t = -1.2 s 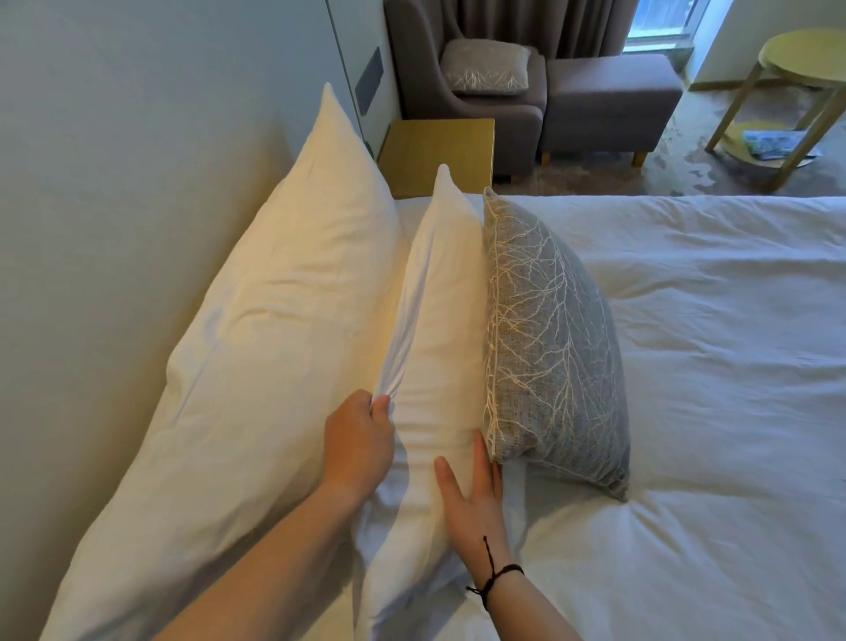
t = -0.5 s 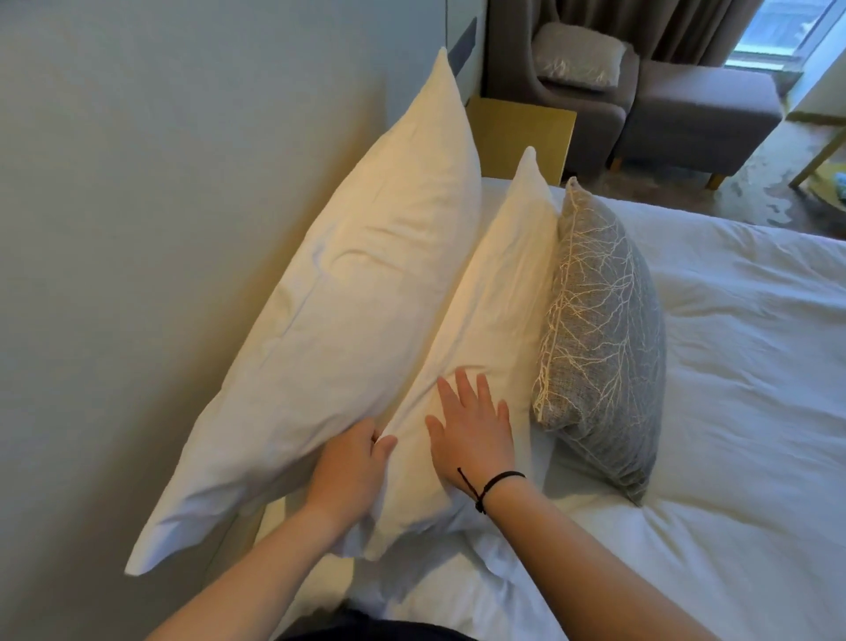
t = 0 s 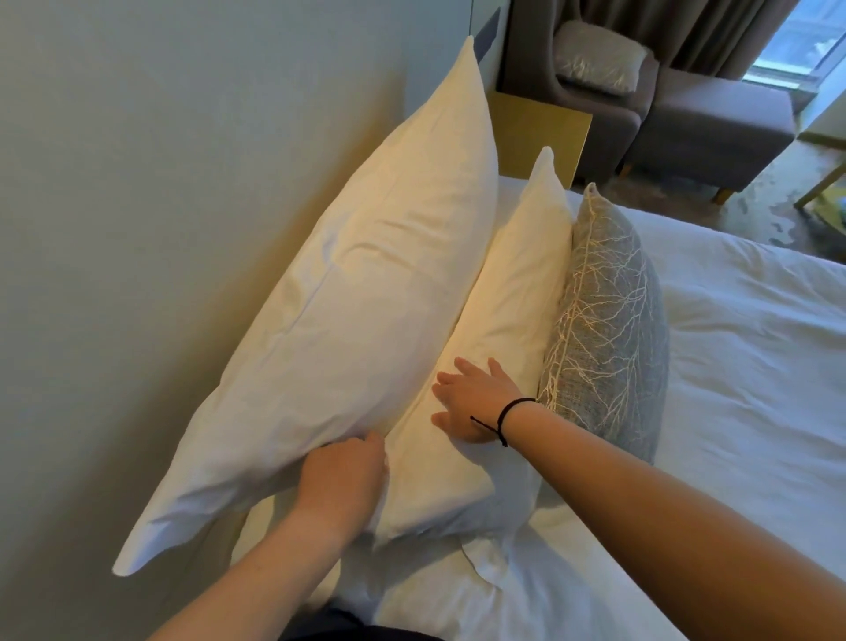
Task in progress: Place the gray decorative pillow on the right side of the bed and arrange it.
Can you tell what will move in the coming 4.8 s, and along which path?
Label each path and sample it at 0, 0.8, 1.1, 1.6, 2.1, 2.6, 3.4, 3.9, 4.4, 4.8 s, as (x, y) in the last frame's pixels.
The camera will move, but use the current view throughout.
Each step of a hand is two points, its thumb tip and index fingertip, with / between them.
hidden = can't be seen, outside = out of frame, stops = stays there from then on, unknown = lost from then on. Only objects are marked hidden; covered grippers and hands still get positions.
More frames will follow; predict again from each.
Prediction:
gray pillow with branch pattern: (608, 330) (608, 330) (608, 330) (608, 330) (607, 335) (595, 359) (545, 354) (543, 350) (563, 323) (564, 316)
smaller white pillow: (486, 344) (512, 321) (516, 307) (501, 312) (514, 325) (489, 273) (489, 273) (489, 273) (470, 337) (461, 349)
left hand: (383, 451)/(374, 448) (518, 238)/(503, 224) (532, 216)/(526, 191) (501, 188)/(500, 181) (512, 231)/(507, 229) (594, 337)/(575, 324) (546, 284)/(559, 267) (547, 305)/(514, 288) (400, 417)/(404, 432) (358, 469)/(366, 474)
right hand: (433, 411)/(443, 398) (493, 322)/(498, 289) (493, 320)/(500, 289) (510, 332)/(511, 308) (612, 368)/(638, 311) (594, 402)/(611, 352) (584, 331)/(593, 334) (597, 346)/(599, 356) (530, 348)/(579, 321) (518, 373)/(573, 332)

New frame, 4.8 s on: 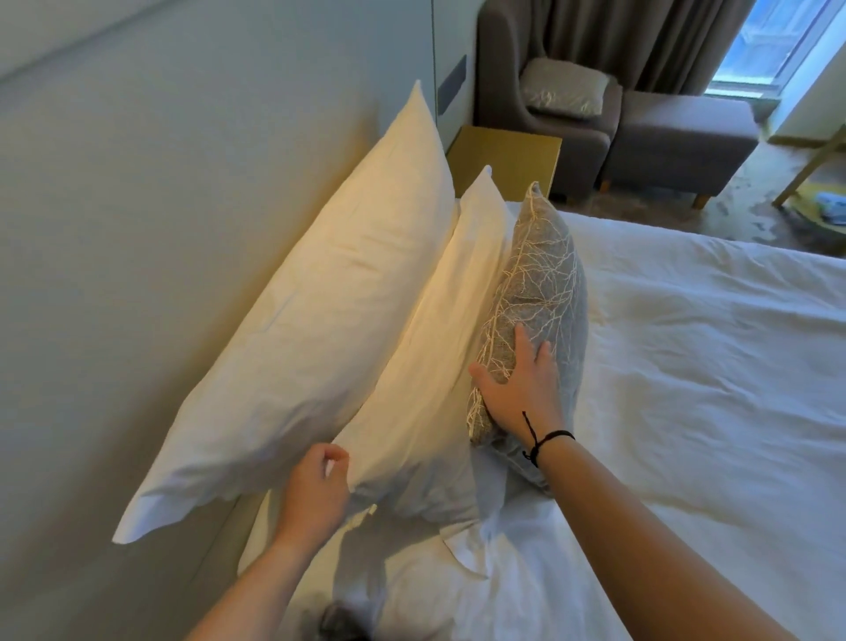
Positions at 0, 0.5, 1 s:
gray pillow with branch pattern: (533, 317) (531, 339) (529, 349)
smaller white pillow: (434, 350) (430, 369) (429, 388)
left hand: (340, 459)/(347, 463) (338, 492)/(329, 474) (348, 486)/(335, 512)
right hand: (475, 362)/(524, 323) (455, 405)/(510, 353) (472, 462)/(512, 406)

